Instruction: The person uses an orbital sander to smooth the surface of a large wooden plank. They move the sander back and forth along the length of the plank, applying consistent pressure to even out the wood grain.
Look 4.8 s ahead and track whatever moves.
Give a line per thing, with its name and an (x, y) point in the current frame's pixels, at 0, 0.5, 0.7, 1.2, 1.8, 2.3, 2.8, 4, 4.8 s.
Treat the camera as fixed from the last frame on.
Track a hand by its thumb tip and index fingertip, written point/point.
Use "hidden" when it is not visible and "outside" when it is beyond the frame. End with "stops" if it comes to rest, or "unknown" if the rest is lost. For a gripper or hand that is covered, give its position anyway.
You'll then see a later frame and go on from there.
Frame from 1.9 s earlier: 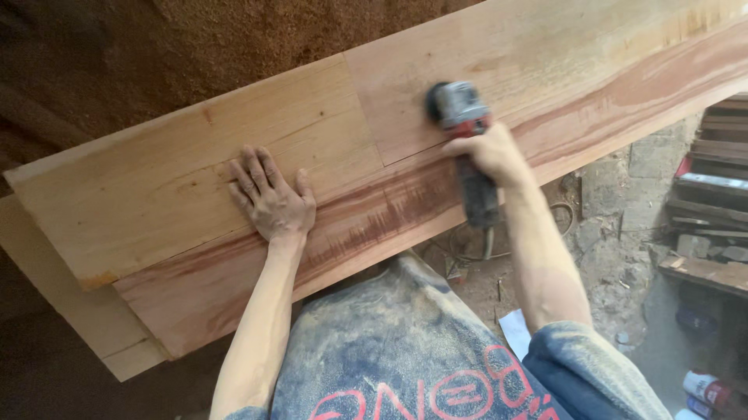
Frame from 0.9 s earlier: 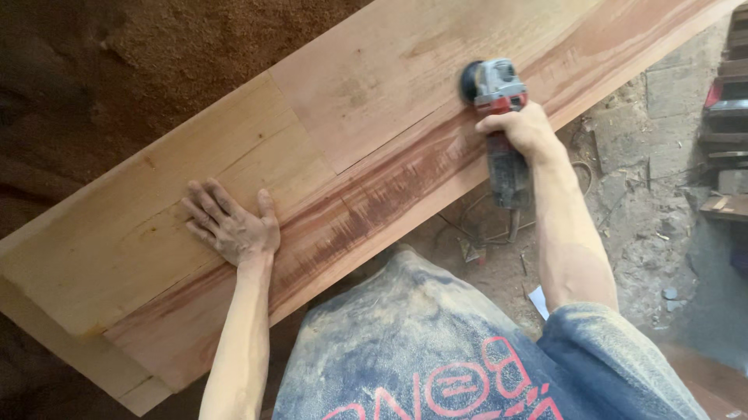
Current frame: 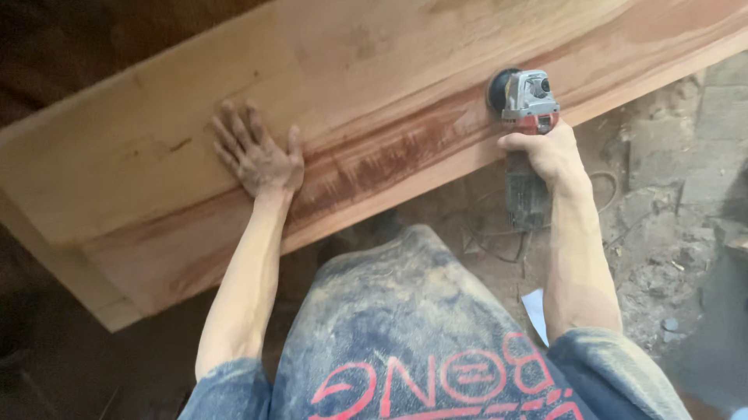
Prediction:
grey and red corded power sander: (529, 134) (383, 236) (463, 207) (390, 215) (475, 162) (234, 225) (231, 181) (173, 163) (106, 163)
left hand: (296, 135)/(246, 104) (306, 134)/(255, 97) (310, 135)/(261, 96) (314, 136)/(269, 96) (308, 127)/(263, 96) (160, 220)/(117, 205) (136, 229)/(89, 215) (143, 233)/(86, 224) (156, 234)/(106, 223)
right hand: (498, 145)/(511, 124) (371, 252)/(392, 197) (435, 217)/(466, 187) (383, 225)/(404, 183) (450, 172)/(476, 142) (216, 246)/(238, 196) (214, 196)/(225, 167) (156, 183)/(169, 142) (88, 189)/(103, 140)

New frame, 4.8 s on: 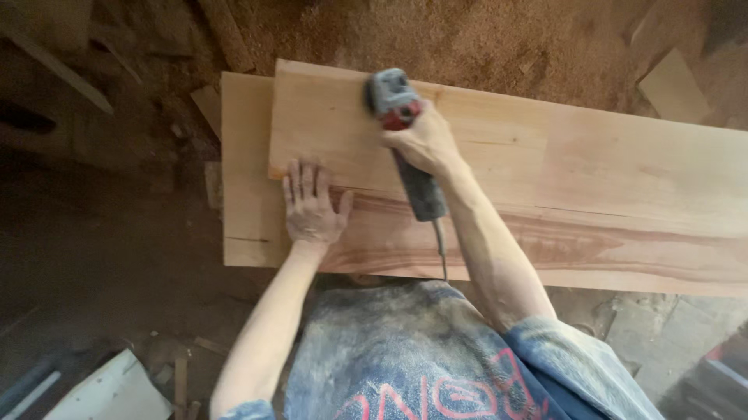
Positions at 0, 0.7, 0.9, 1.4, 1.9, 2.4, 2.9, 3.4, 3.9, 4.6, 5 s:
grey and red corded power sander: (406, 131) (475, 124) (544, 136) (627, 150) (469, 129) (353, 151) (355, 194) (451, 225) (388, 232) (502, 235) (414, 192)
left hand: (348, 192)/(320, 161) (366, 191)/(345, 161) (370, 189)/(351, 158) (372, 192)/(353, 165) (386, 200)/(361, 175) (350, 201)/(319, 183) (320, 206)/(283, 190) (320, 196)/(293, 177) (357, 151)/(344, 122) (372, 137)/(377, 100) (375, 112)/(387, 96)
right hand: (386, 141)/(406, 113) (453, 128)/(474, 108) (521, 136)/(536, 118) (610, 143)/(622, 133) (448, 135)/(459, 113) (334, 165)/(344, 137) (338, 208)/(352, 175) (429, 226)/(440, 206) (377, 244)/(403, 213) (485, 229)/(508, 220) (402, 199)/(426, 181)

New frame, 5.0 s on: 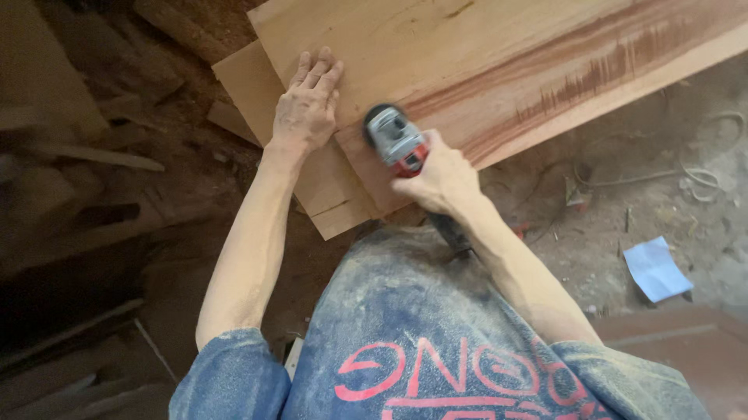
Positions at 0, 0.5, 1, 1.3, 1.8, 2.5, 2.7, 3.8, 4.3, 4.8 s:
grey and red corded power sander: (413, 167) (445, 195) (434, 216) (477, 211) (590, 153) (594, 125) (533, 150) (516, 152) (714, 92) (544, 118)
left hand: (335, 94)/(339, 65) (355, 125)/(326, 61) (366, 126)/(343, 61) (379, 137)/(357, 81) (418, 159)/(407, 107) (422, 145)/(404, 101) (416, 134)/(402, 99) (416, 133)/(400, 95) (450, 137)/(433, 91) (449, 132)/(425, 100)
right hand: (399, 186)/(425, 143) (428, 207)/(451, 174) (426, 226)/(447, 196) (464, 223)/(481, 191) (570, 159)/(582, 141) (571, 134)/(580, 113) (514, 163)/(529, 135) (496, 169)/(519, 139) (680, 100)/(693, 80) (539, 134)/(556, 94)

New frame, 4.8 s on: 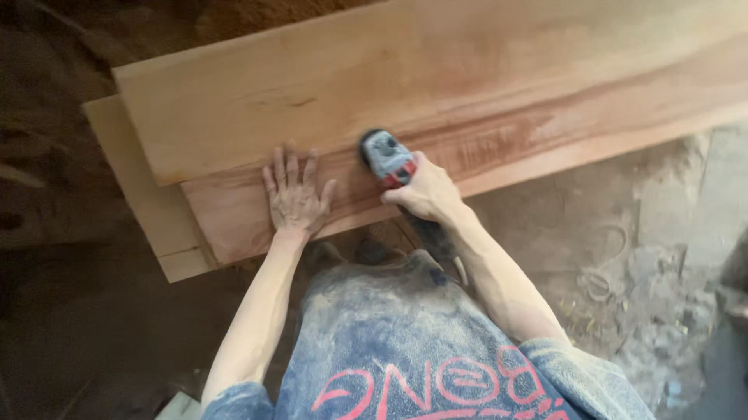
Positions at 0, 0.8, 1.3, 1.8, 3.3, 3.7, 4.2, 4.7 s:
grey and red corded power sander: (402, 183) (316, 146) (484, 98) (333, 171) (383, 242) (353, 256) (377, 250) (520, 199)
left hand: (330, 183)/(307, 150) (291, 181)/(260, 150) (293, 180)/(269, 150) (270, 186)/(230, 171) (273, 199)/(249, 157) (278, 190)/(261, 151) (300, 186)/(281, 144) (377, 181)/(371, 137)
right hand: (395, 196)/(415, 165) (295, 158)/(324, 126) (460, 98)/(470, 92) (315, 183)/(325, 161) (357, 248)/(373, 226) (331, 272)/(358, 239) (359, 263)/(386, 232) (499, 203)/(511, 193)

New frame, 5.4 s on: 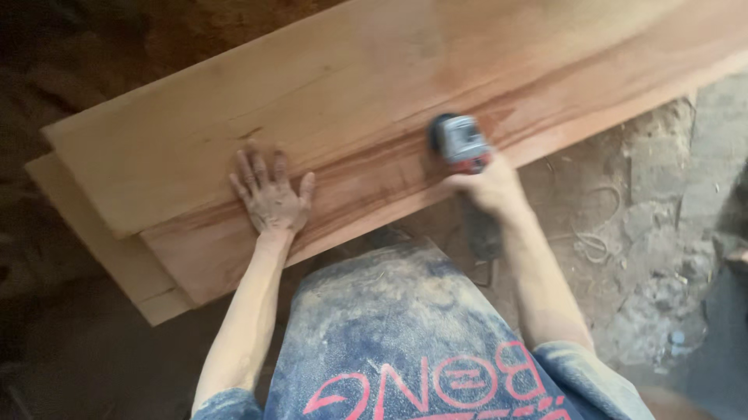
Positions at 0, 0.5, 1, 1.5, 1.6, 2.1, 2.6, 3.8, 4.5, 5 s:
grey and red corded power sander: (470, 173) (350, 162) (427, 78) (268, 116) (231, 120) (315, 69) (412, 44) (143, 207) (453, 147) (543, 106)
left hand: (314, 177)/(282, 144) (305, 176)/(258, 148) (297, 175)/(251, 145) (264, 176)/(218, 162) (259, 175)/(217, 163) (285, 172)/(239, 149) (282, 171)/(233, 151) (176, 235)/(133, 234) (360, 159)/(328, 122) (371, 137)/(336, 103)
right hand: (446, 183)/(459, 161) (333, 180)/(358, 146) (401, 84)/(412, 72) (253, 135)/(262, 108) (216, 142)/(232, 109) (296, 87)/(307, 67) (391, 48)/(399, 40) (126, 226)/(155, 192) (434, 162)/(448, 134) (521, 110)/(529, 99)

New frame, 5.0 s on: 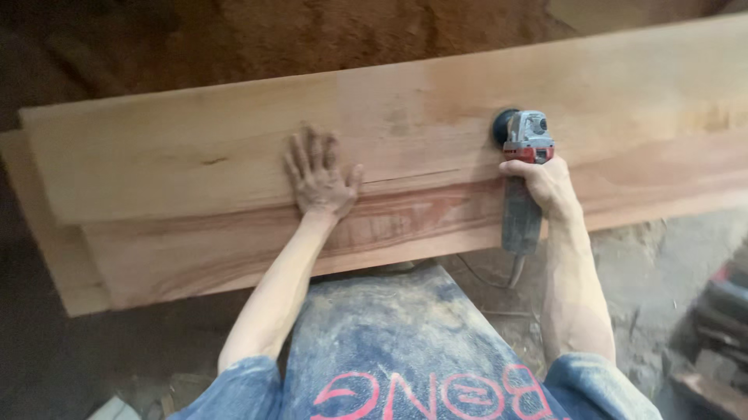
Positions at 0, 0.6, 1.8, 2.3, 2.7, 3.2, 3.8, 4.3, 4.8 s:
grey and red corded power sander: (525, 168) (371, 147) (507, 85) (570, 158) (419, 211) (416, 186) (434, 124) (469, 54) (726, 122)
left hand: (359, 169)/(329, 131) (347, 162)/(316, 128) (364, 170)/(322, 130) (359, 170)/(329, 134) (337, 167)/(319, 137) (318, 173)/(292, 144) (323, 172)/(289, 143) (427, 167)/(407, 128) (560, 149)/(550, 104)
right hand: (504, 168)/(513, 160) (350, 154)/(372, 129) (483, 93)/(494, 87) (548, 158)/(556, 149) (408, 224)/(432, 185) (398, 196)/(428, 168) (413, 129)/(427, 111) (460, 56)/(473, 38) (710, 122)/(713, 106)

